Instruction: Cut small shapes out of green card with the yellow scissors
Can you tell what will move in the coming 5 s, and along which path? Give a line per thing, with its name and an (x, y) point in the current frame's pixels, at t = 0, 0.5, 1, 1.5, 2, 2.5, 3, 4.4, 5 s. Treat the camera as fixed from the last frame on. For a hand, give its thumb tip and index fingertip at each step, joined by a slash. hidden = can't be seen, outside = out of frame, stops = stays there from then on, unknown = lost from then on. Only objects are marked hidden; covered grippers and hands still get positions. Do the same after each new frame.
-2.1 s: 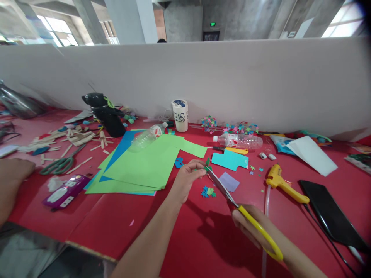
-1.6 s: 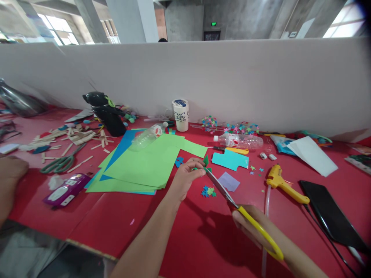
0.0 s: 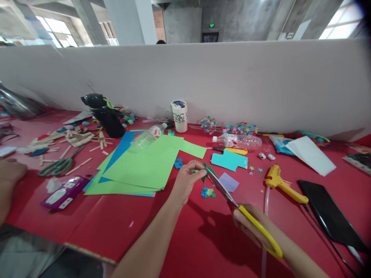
yellow-handled scissors: (239, 208) (238, 207) (237, 208) (240, 203) (260, 191) (266, 186) (259, 189) (247, 200) (239, 208)
dark green card piece: (205, 170) (212, 171) (212, 170) (210, 172) (228, 202) (237, 195) (239, 211) (208, 173) (200, 168)
left hand: (205, 171)/(205, 174) (207, 170)/(206, 174) (207, 171)/(205, 174) (208, 173)/(206, 174) (220, 190)/(219, 191) (211, 183)/(206, 192) (234, 206)/(231, 204) (215, 176)/(214, 178) (209, 172)/(207, 174)
right hand: (232, 208)/(239, 226) (230, 209)/(236, 227) (228, 210)/(238, 228) (231, 205)/(236, 219) (241, 195)/(249, 207) (249, 192)/(263, 208) (242, 192)/(249, 204) (238, 205)/(243, 215) (232, 217)/(235, 223)

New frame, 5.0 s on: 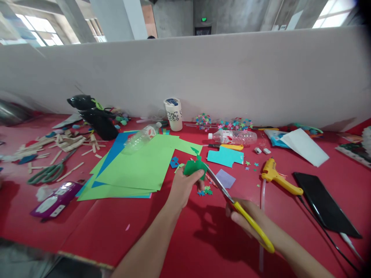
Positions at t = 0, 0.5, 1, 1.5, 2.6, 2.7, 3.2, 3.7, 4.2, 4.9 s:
left hand: (203, 171)/(202, 173) (203, 170)/(202, 173) (204, 170)/(203, 175) (203, 171)/(202, 176) (199, 167)/(198, 172) (200, 168)/(198, 173) (204, 169)/(203, 173) (207, 171)/(208, 181) (206, 171)/(208, 181) (199, 167)/(199, 170)
right hand: (228, 215)/(232, 220) (227, 215)/(235, 221) (227, 209)/(236, 222) (226, 208)/(238, 221) (227, 208)/(236, 220) (229, 208)/(235, 221) (229, 209)/(233, 223) (225, 206)/(228, 223) stops

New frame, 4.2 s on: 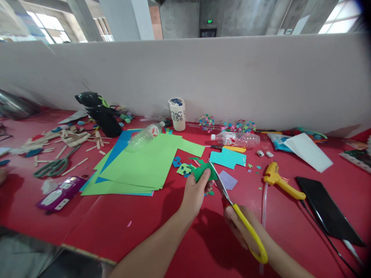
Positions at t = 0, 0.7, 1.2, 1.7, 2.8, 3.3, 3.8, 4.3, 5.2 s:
dark green card piece: (203, 171) (200, 166) (198, 159) (198, 159) (201, 158) (201, 158) (201, 158) (201, 158) (199, 162)
left hand: (209, 171)/(210, 181) (203, 167)/(202, 169) (204, 168)/(202, 171) (204, 167)/(203, 170) (204, 168)/(204, 171) (203, 167)/(203, 169) (203, 167)/(203, 170) (201, 166)/(201, 169) (208, 170)/(207, 173)
right hand: (226, 206)/(231, 224) (225, 206)/(236, 221) (222, 209)/(236, 221) (225, 211)/(232, 223) (226, 208)/(237, 222) (226, 208)/(238, 224) (225, 210)/(238, 223) (226, 207)/(237, 223) (227, 206)/(230, 224)

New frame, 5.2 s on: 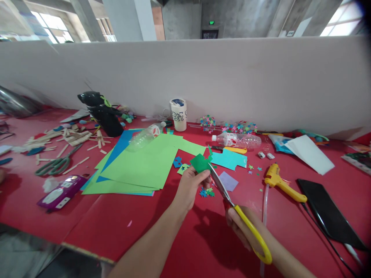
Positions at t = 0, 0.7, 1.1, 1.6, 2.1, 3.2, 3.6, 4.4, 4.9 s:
dark green card piece: (200, 163) (199, 163) (201, 159) (205, 158) (206, 161) (208, 165) stops
left hand: (209, 171)/(208, 174) (210, 171)/(208, 175) (203, 168)/(202, 171) (204, 167)/(205, 170) (203, 169)/(204, 170) (204, 172)/(203, 173) (203, 169)/(201, 174) stops
right hand: (228, 207)/(231, 225) (225, 208)/(234, 225) (226, 207)/(236, 225) (221, 210)/(235, 224) (230, 212)/(236, 225) (235, 211)/(242, 228) (231, 210)/(240, 226) stops

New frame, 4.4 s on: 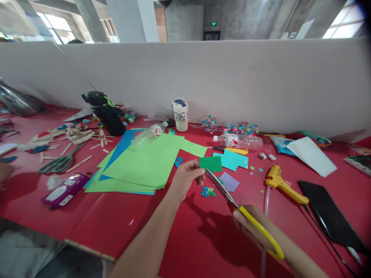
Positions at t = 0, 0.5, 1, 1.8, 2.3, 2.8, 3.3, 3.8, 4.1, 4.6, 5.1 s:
dark green card piece: (210, 164) (211, 164) (209, 160) (209, 159) (208, 159) (209, 161) (212, 162) (212, 166) (213, 167) (215, 171) (215, 171)
left hand: (205, 169)/(200, 174) (205, 169)/(201, 174) (206, 169)/(206, 171) (208, 170)/(209, 171) (208, 170)/(208, 172) (204, 168)/(201, 173) (206, 168)/(206, 171) (205, 168)/(201, 171) (204, 168)/(200, 171) (207, 171)/(202, 173) (207, 172)/(203, 174)

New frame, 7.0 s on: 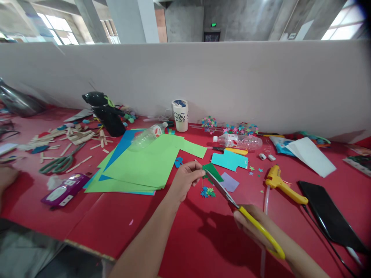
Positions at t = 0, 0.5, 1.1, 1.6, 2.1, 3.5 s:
right hand: (230, 212)/(242, 227) (235, 211)/(243, 227) (234, 209)/(241, 226) (237, 210)/(242, 227) (239, 211)/(246, 228) (230, 208)/(237, 226)

